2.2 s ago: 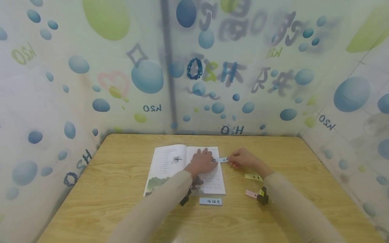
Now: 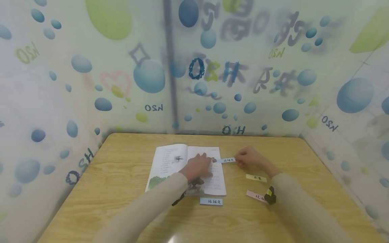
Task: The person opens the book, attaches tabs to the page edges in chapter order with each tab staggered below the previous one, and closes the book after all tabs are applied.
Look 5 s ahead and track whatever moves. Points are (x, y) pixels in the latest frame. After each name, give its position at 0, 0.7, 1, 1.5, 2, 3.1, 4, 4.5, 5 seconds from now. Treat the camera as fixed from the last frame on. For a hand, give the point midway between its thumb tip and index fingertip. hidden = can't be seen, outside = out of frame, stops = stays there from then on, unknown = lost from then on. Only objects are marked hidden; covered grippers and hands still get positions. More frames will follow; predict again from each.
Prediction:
light blue index tab: (227, 160) (226, 159) (227, 159) (227, 158) (227, 158) (227, 158) (226, 150) (199, 142) (171, 135)
left hand: (208, 170) (197, 173) (196, 173) (190, 176) (192, 179) (192, 183) (194, 179) (192, 170) (171, 164)
right hand: (233, 160) (225, 155) (214, 164) (209, 183) unknown

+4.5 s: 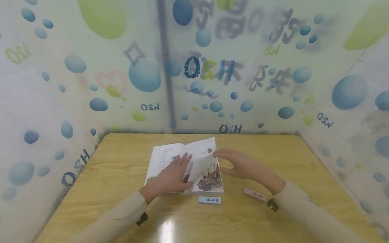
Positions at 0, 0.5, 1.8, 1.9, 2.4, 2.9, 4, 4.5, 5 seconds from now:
light blue index tab: (196, 141) (168, 134) (148, 157) (147, 158) (143, 160) stops
left hand: (189, 169) (168, 163) (183, 172) (185, 173) (185, 173) (185, 173) (201, 179) (196, 176) (175, 164)
right hand: (212, 164) (219, 171) (207, 186) (208, 186) (208, 186) (208, 186) (209, 174) (220, 170) (214, 178)

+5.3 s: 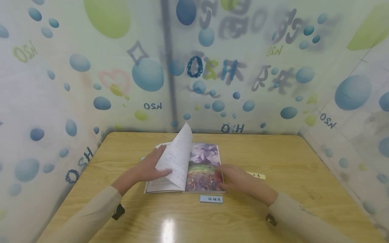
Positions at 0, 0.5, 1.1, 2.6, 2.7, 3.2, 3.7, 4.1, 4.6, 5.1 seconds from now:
left hand: (165, 157) (159, 155) (179, 160) (188, 165) (189, 166) (202, 176) (197, 167) (184, 152) (164, 153) (162, 160)
right hand: (213, 182) (207, 185) (208, 185) (211, 182) (211, 181) (212, 175) (220, 168) (217, 174) (206, 180) (204, 183)

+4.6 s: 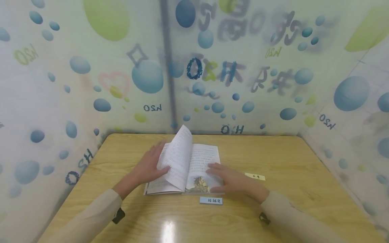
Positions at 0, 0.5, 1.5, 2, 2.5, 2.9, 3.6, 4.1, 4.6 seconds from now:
left hand: (163, 154) (161, 161) (190, 170) unknown
right hand: (205, 181) (204, 184) (206, 185) (209, 184) (209, 180) (209, 178) (218, 171) (216, 175) (216, 175)

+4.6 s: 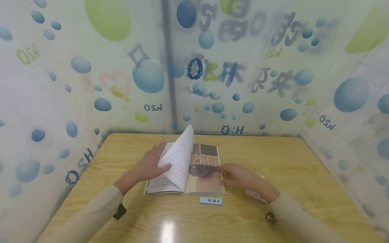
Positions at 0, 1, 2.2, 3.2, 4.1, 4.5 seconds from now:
left hand: (165, 153) (176, 165) unknown
right hand: (215, 175) (206, 185) (210, 185) (210, 183) stops

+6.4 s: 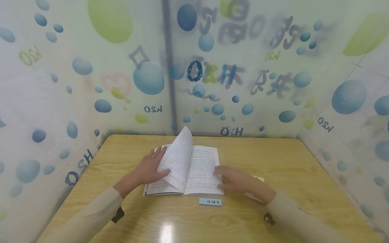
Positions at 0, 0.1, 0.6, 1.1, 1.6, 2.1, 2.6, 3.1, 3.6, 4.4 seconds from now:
left hand: (164, 158) (162, 159) (161, 164) (184, 169) unknown
right hand: (213, 180) (211, 182) (208, 187) (208, 187) (209, 187) (210, 184) (210, 184) (209, 183) (208, 181) (222, 176)

